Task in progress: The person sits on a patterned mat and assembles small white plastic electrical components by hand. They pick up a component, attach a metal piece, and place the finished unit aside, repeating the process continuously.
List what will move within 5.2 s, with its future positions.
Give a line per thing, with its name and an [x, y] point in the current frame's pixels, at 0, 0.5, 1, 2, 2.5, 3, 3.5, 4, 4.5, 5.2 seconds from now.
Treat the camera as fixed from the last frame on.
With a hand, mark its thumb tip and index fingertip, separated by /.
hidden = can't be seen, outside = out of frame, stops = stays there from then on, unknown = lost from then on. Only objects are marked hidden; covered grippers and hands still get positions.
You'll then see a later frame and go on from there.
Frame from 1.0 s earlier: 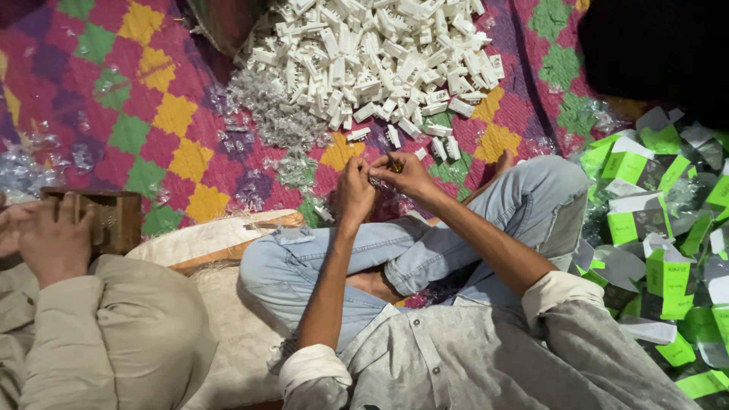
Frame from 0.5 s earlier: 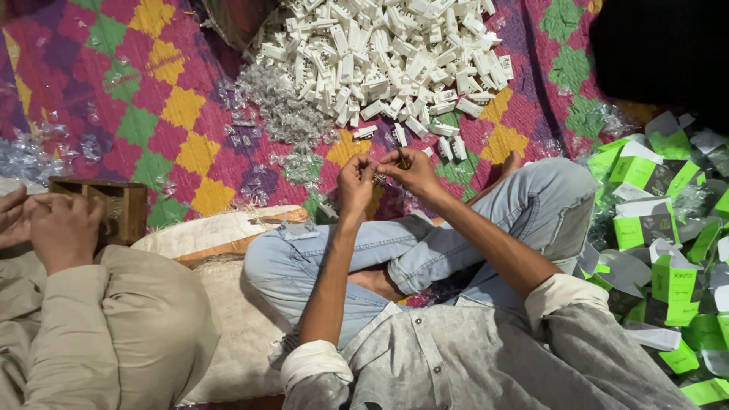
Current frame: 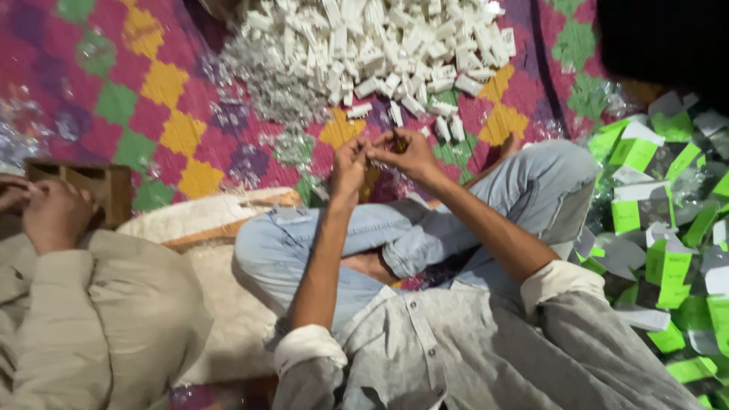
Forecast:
small screwdriver with dark amber handle: [398, 142] [400, 144] [397, 146] [401, 146] [400, 145] [400, 147] [414, 136] [397, 147] [403, 138] [403, 139]
small clear plastic component: [367, 153] [369, 150] [371, 144] [372, 148] [372, 144] [366, 149] [351, 149] hidden hidden hidden
left hand: [370, 143]/[375, 148] [369, 143]/[372, 144] [367, 141]/[376, 144] [369, 142]/[373, 148] [371, 140]/[378, 148] [373, 143]/[378, 146] [358, 137]/[360, 138] [310, 134]/[312, 141] [289, 140]/[254, 135] [289, 129]/[286, 124]
right hand: [372, 153]/[372, 146] [373, 150]/[374, 142] [376, 147]/[369, 138] [377, 148]/[377, 146] [379, 148]/[378, 144] [378, 146]/[389, 150] [396, 133]/[397, 135] [390, 149]/[389, 146] [393, 139]/[392, 138] [389, 138]/[389, 136]

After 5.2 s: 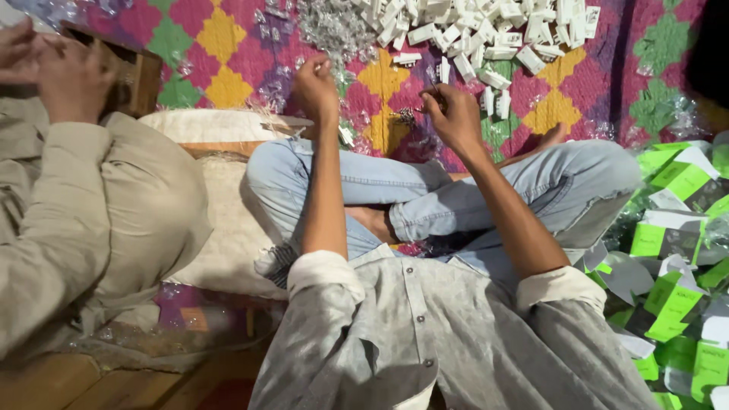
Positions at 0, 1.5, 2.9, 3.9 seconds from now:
small clear plastic component: [323, 68] [354, 81] [388, 101] [396, 113]
left hand: [326, 60]/[324, 54] [351, 76]/[358, 70] [385, 97]/[383, 97] [389, 104]/[391, 101]
right hand: [425, 95]/[425, 94] [415, 100]/[414, 96] [407, 101]/[404, 90] [407, 116]/[403, 107]

